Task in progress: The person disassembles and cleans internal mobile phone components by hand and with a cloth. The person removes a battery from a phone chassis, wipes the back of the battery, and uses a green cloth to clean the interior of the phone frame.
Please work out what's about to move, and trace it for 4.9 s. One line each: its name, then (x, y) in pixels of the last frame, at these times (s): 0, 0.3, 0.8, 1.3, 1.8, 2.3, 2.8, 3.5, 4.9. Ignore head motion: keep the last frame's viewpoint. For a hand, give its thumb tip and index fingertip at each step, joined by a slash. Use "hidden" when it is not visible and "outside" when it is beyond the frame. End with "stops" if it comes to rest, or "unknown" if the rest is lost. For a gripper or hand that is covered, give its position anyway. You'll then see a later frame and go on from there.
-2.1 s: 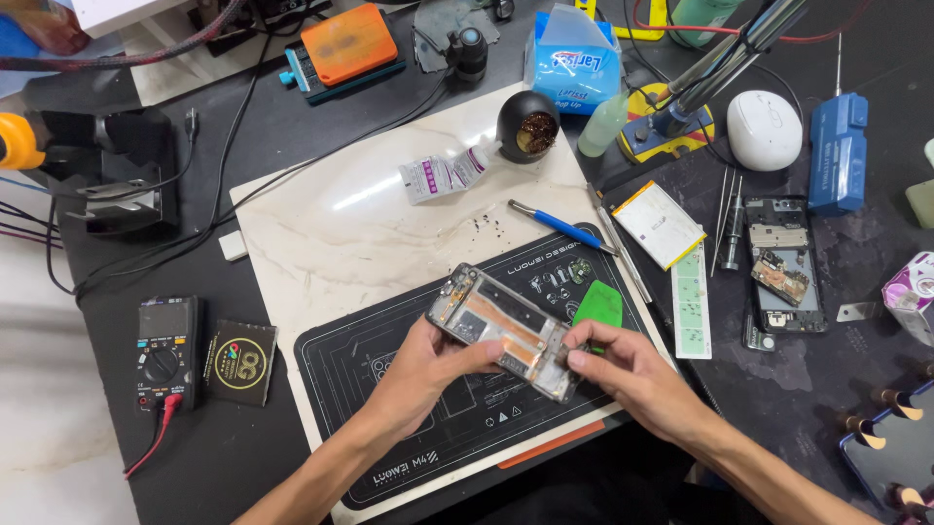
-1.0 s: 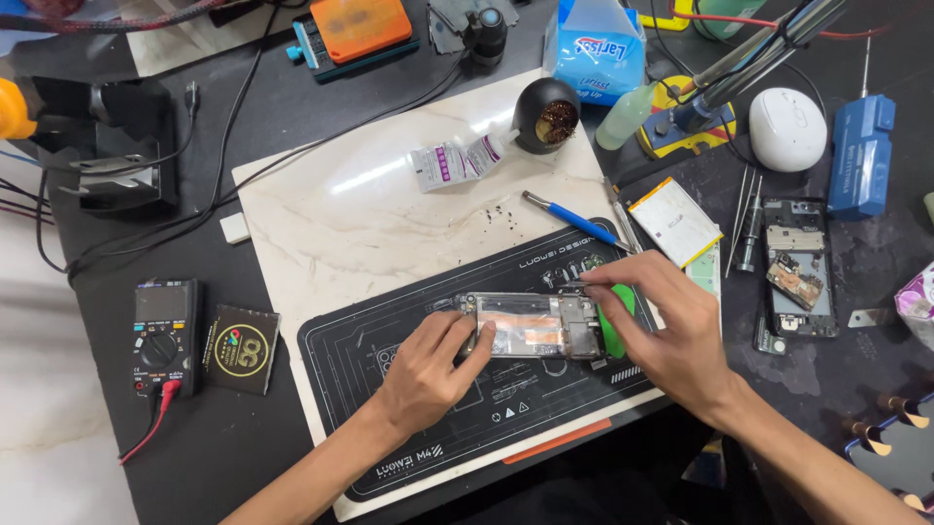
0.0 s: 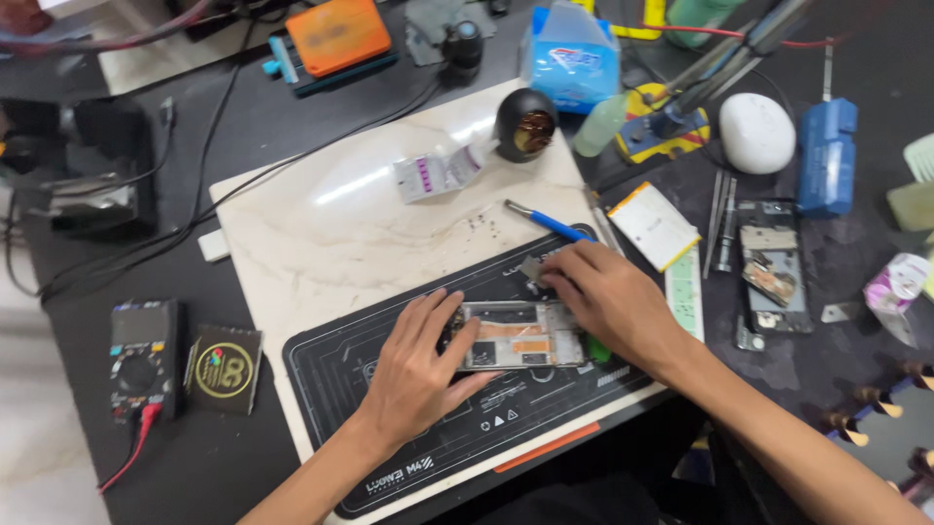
phone chassis with copper flex cables: (517, 335) (518, 331) (522, 321) (536, 327) (547, 296) (538, 301) (506, 316) (510, 325) (457, 311)
small metal razor blade: (533, 270) (533, 270) (533, 270) (533, 270) hidden hidden hidden (538, 273) (471, 293)
clear plastic film: (517, 330) (535, 321) hidden hidden hidden hidden hidden hidden hidden
left hand: (491, 381)/(473, 322) (491, 373)/(470, 314) (489, 360)/(495, 290) (529, 363)/(541, 290) (546, 298)/(531, 251) (476, 262)/(520, 247) (439, 259)/(534, 277) (452, 260)/(544, 283) (413, 271)/(478, 269)
right hand: (550, 281)/(548, 265) (575, 319)/(563, 296) outside outside (601, 351)/(611, 269) (560, 332)/(547, 297) (531, 352)/(525, 329) (555, 315)/(550, 285) (477, 308)/(483, 289)

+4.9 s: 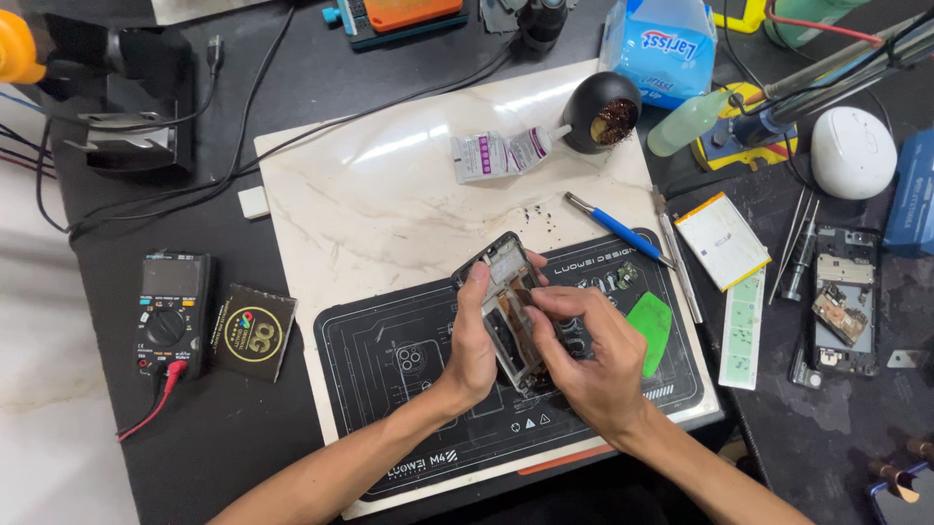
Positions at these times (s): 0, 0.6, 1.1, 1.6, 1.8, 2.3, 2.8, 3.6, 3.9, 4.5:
small metal razor blade: (522, 293) (515, 290) (515, 291) (512, 292) (514, 294) (517, 303) (523, 314) (533, 307) (531, 285) (525, 282)
right hand: (534, 314)/(545, 296) (526, 309)/(535, 292) (523, 310)/(535, 296) (522, 317)/(531, 305) (522, 319)/(531, 305) (527, 328)/(536, 315) (533, 336)/(539, 326) (544, 332)/(547, 318) (544, 298)/(553, 286) (536, 299)/(544, 287)

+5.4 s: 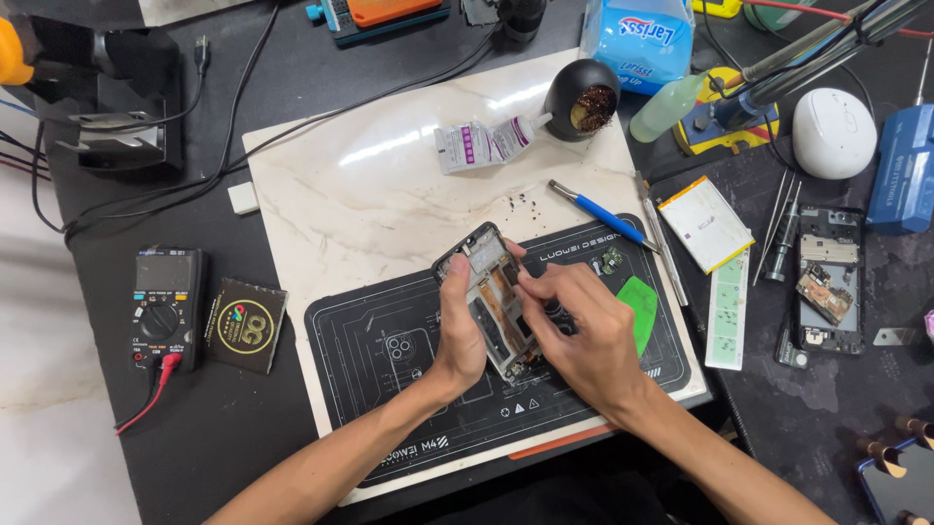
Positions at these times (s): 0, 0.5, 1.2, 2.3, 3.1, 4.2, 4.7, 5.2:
small metal razor blade: (512, 276) (517, 284) (521, 298) hidden hidden hidden hidden hidden
left hand: (453, 258)/(516, 260) (454, 259)/(516, 259) (450, 259)/(517, 259) (435, 248)/(535, 261) (447, 252)/(543, 268) (451, 249)/(536, 261) (454, 248)/(542, 271) (454, 245)/(546, 269)
right hand: (522, 297)/(528, 283) (529, 307)/(534, 294) (531, 321)/(538, 311) (567, 301)/(571, 276) (534, 308)/(531, 294) (573, 341)/(545, 328) (541, 315)/(528, 305) (541, 341)/(546, 327)

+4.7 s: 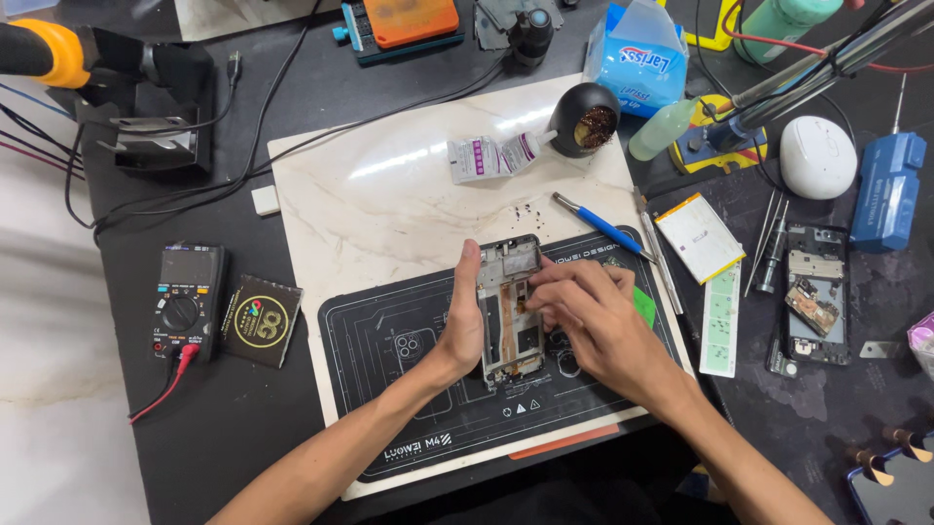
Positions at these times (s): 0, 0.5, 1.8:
left hand: (464, 246)/(547, 272) (465, 243)/(550, 270) (456, 224)/(546, 276)
right hand: (546, 313)/(533, 302) (545, 338)/(550, 323) (654, 289)/(644, 276)

